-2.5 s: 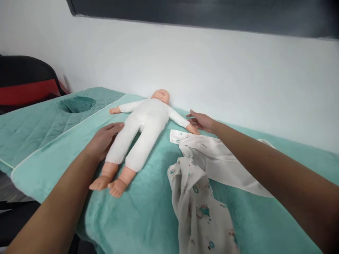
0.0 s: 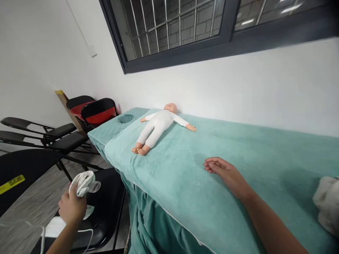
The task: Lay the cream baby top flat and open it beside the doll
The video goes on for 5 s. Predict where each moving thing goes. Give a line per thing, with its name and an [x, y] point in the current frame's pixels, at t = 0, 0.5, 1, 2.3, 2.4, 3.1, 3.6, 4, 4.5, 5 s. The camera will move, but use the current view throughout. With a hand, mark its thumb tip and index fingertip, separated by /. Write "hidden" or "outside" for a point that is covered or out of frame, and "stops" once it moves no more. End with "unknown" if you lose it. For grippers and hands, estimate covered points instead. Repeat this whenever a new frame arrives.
cream long-sleeved baby wrap top: [328, 205] [328, 205] [328, 205] [328, 205] [328, 205] [328, 205] outside [329, 222] [261, 197] [263, 195]
right hand: [209, 161]/[206, 162] [212, 165]/[209, 166] [338, 237]/[327, 223] unknown

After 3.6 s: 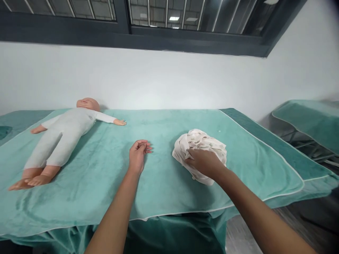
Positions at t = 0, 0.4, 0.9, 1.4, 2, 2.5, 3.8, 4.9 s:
cream long-sleeved baby wrap top: [193, 157] [172, 157] [158, 158] [159, 157] [160, 161] [161, 164] [165, 185] [142, 141]
cream baby garment with green prints: [213, 147] [207, 148] [209, 148] [195, 137] [212, 141] [226, 138] [238, 142] [238, 142]
left hand: [147, 143]/[148, 142] [163, 150]/[165, 147] [139, 143]/[150, 143] [132, 143]/[146, 142] [137, 149]/[138, 149] [128, 150]/[133, 144] [155, 153]/[155, 137] [88, 129]/[108, 116]
right hand: [188, 158]/[192, 158] [171, 147]/[174, 155] [190, 156]/[179, 145] [210, 150]/[200, 137] [185, 137]/[185, 132] [204, 141]/[203, 136] [152, 144]/[161, 146] [189, 116]/[181, 115]

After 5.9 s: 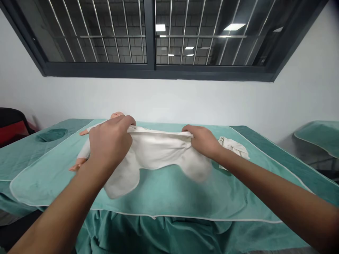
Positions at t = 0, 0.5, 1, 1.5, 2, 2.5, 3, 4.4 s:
cream long-sleeved baby wrap top: [158, 150] [157, 166] [143, 152] [139, 150] [150, 155] [152, 156] [160, 150] [160, 152]
left hand: [118, 134]/[129, 129] [124, 134]/[133, 128] [115, 124]/[121, 114] [104, 127]/[107, 116] [108, 129]/[110, 120] [116, 141]/[112, 138] [140, 132]/[135, 134] [155, 141]/[153, 136]
right hand: [195, 138]/[183, 135] [179, 154]/[175, 149] [182, 145]/[173, 139] [178, 136]/[171, 134] [187, 138]/[180, 138] [204, 140]/[195, 136] [184, 136]/[180, 132] [165, 141]/[170, 135]

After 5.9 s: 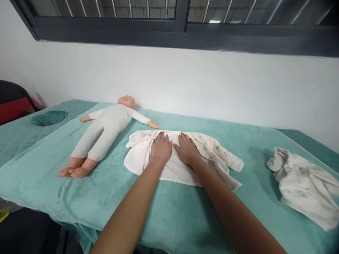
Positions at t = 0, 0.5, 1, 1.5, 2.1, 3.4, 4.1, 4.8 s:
left hand: [171, 141]/[167, 135] [170, 142]/[170, 142] [131, 138]/[128, 138] [121, 144]/[126, 134] [122, 148]/[128, 146] [177, 188]/[183, 185] [225, 181]/[233, 171] [219, 151]/[212, 144]
right hand: [175, 144]/[180, 135] [175, 145]/[180, 136] [174, 148]/[178, 138] [169, 150]/[173, 140] [150, 155]/[157, 142] [217, 152]/[218, 156] [228, 151]/[227, 153] [216, 149]/[209, 146]

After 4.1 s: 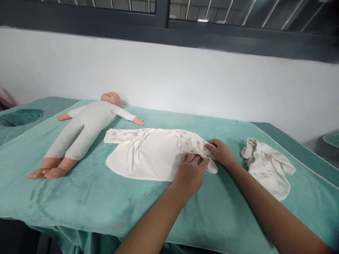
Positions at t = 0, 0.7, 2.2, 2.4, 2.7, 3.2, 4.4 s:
left hand: [203, 169]/[210, 160] [198, 143]/[193, 137] [187, 141]/[183, 132] [188, 142]/[184, 132] [189, 143]/[185, 134] [190, 144]/[186, 134] [191, 133]/[186, 125]
right hand: [208, 143]/[208, 145] [197, 142]/[192, 140] [224, 131]/[226, 132] [224, 132]/[225, 133] [219, 139]/[220, 134] [191, 142]/[186, 135] [198, 140]/[199, 144]

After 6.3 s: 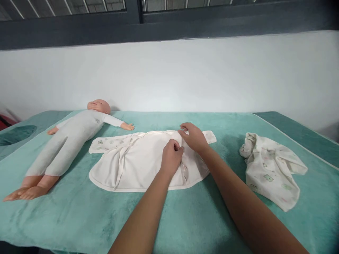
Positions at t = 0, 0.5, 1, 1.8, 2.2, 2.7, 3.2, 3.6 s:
left hand: [182, 148]/[179, 149] [180, 149]/[179, 151] [179, 159]/[183, 152] [185, 170]/[188, 165] [187, 172]/[192, 170] [186, 173]/[193, 172] [151, 169]/[157, 167] [116, 181]/[113, 175]
right hand: [181, 131]/[180, 129] [172, 127]/[177, 132] [171, 131]/[171, 131] [173, 134]/[173, 132] [173, 133]/[173, 132] [174, 132]/[173, 132] [160, 138]/[157, 135] [133, 151]/[124, 141]

